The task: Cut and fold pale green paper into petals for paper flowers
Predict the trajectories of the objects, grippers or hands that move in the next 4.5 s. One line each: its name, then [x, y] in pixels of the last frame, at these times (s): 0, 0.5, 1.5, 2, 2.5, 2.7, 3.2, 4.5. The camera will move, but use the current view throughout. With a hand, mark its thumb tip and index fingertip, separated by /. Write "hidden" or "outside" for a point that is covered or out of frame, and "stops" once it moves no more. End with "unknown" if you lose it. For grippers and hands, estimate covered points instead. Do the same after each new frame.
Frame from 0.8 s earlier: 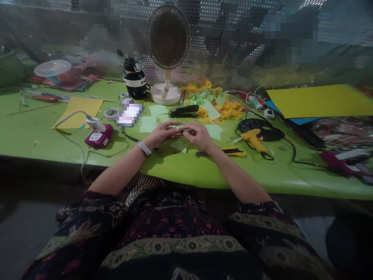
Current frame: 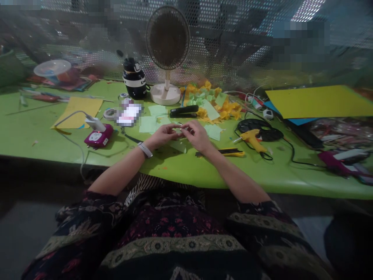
folded pale green paper petal: [179, 145] [179, 145] [180, 133] stops
left hand: [182, 134]/[183, 129] [181, 127]/[179, 128] [178, 137]/[174, 134] [178, 136]/[178, 133] [178, 136]/[179, 132] [178, 136]/[180, 133] [180, 137]/[181, 132] [181, 133]/[176, 136]
right hand: [181, 129]/[182, 130] [178, 128]/[183, 130] [181, 135]/[186, 136] [181, 137]/[186, 137] [181, 138]/[186, 138] [182, 139]/[186, 138] [182, 137]/[186, 137] [180, 136]/[188, 137]

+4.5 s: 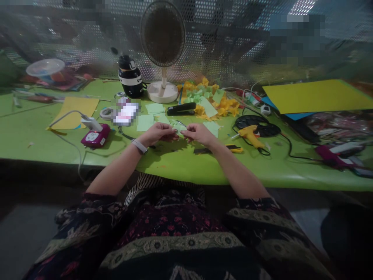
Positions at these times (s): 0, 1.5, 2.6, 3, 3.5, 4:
black stapler: [181, 109] [181, 109] [176, 98] [168, 126] [172, 134] [171, 134]
folded pale green paper petal: [179, 133] [181, 131] [188, 132] [186, 133] [182, 138] [182, 138]
left hand: [178, 131]/[174, 134] [172, 122]/[170, 123] [178, 101]/[174, 97] [168, 129]/[163, 125] [170, 137]/[166, 133] [168, 137]/[166, 133]
right hand: [178, 134]/[186, 135] [181, 135]/[186, 134] [190, 132]/[193, 133] [188, 134]/[192, 133] [184, 137]/[188, 136] [183, 137]/[185, 136]

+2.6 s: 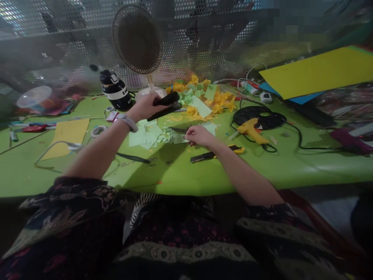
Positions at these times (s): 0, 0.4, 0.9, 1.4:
black stapler: [163, 105] [159, 137] [165, 144] [163, 144]
folded pale green paper petal: [181, 138] [179, 141] [176, 146] [176, 147]
left hand: [165, 108]/[161, 105] [159, 140]/[154, 136] [163, 147]/[159, 144] [161, 149]/[159, 143]
right hand: [184, 138]/[187, 139] [181, 141]/[185, 139] [179, 144]/[182, 144] [177, 144]/[179, 144]

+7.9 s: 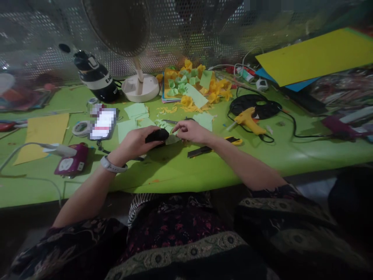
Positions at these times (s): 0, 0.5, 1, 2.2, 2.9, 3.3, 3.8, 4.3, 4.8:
black stapler: [155, 138] [161, 95] [169, 103] [164, 104] stops
folded pale green paper petal: [171, 138] [191, 104] [189, 105] [171, 124] [171, 125] [174, 131] [175, 134] stops
left hand: [161, 142]/[161, 131] [167, 100]/[168, 89] [175, 107]/[177, 96] [170, 127]/[170, 120] [171, 128]/[172, 120] [173, 132]/[175, 122] [173, 134]/[178, 125] [177, 141]/[177, 129] [176, 139]/[174, 128]
right hand: [177, 136]/[174, 133] [194, 106]/[194, 102] [193, 107]/[195, 103] [178, 126]/[174, 122] [177, 128]/[174, 123] [176, 135]/[174, 131] [177, 137]/[171, 130] [177, 138]/[173, 132] [171, 138]/[169, 131]

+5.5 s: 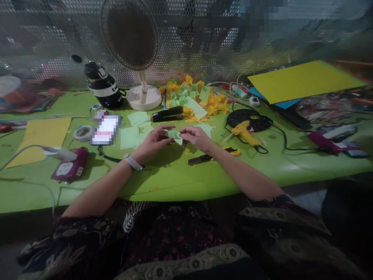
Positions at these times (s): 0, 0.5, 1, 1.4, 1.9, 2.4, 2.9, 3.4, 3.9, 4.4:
folded pale green paper petal: [175, 136] [174, 134] [174, 132] [176, 131] [176, 136] [175, 136] [173, 135] [170, 134] [169, 133] [168, 131]
left hand: [175, 141]/[175, 129] [172, 138]/[170, 123] [174, 138]/[171, 124] [173, 137]/[171, 128] [170, 138]/[173, 133] [170, 138]/[173, 133] [173, 138]/[172, 131] [174, 138]/[172, 127] [172, 136]/[169, 124] [170, 134]/[166, 124]
right hand: [178, 136]/[177, 137] [178, 141]/[180, 143] [176, 138]/[178, 138] [174, 140]/[177, 141] [176, 135]/[180, 138] [178, 136]/[179, 139] [179, 136]/[178, 131] [179, 135]/[172, 133] [177, 137]/[169, 132] [171, 141]/[167, 128]

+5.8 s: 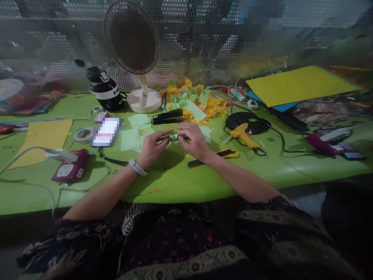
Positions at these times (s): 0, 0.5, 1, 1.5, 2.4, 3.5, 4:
left hand: [171, 138]/[173, 131] [169, 137]/[172, 136] [171, 138]/[172, 139] [165, 130]/[166, 126] [171, 141]/[175, 136] [170, 135]/[169, 133] [171, 135]/[171, 134]
right hand: [178, 136]/[175, 137] [177, 137]/[175, 137] [177, 136]/[174, 139] [182, 133]/[181, 134] [178, 137]/[178, 139] [181, 132]/[180, 132] [182, 130]/[180, 131]

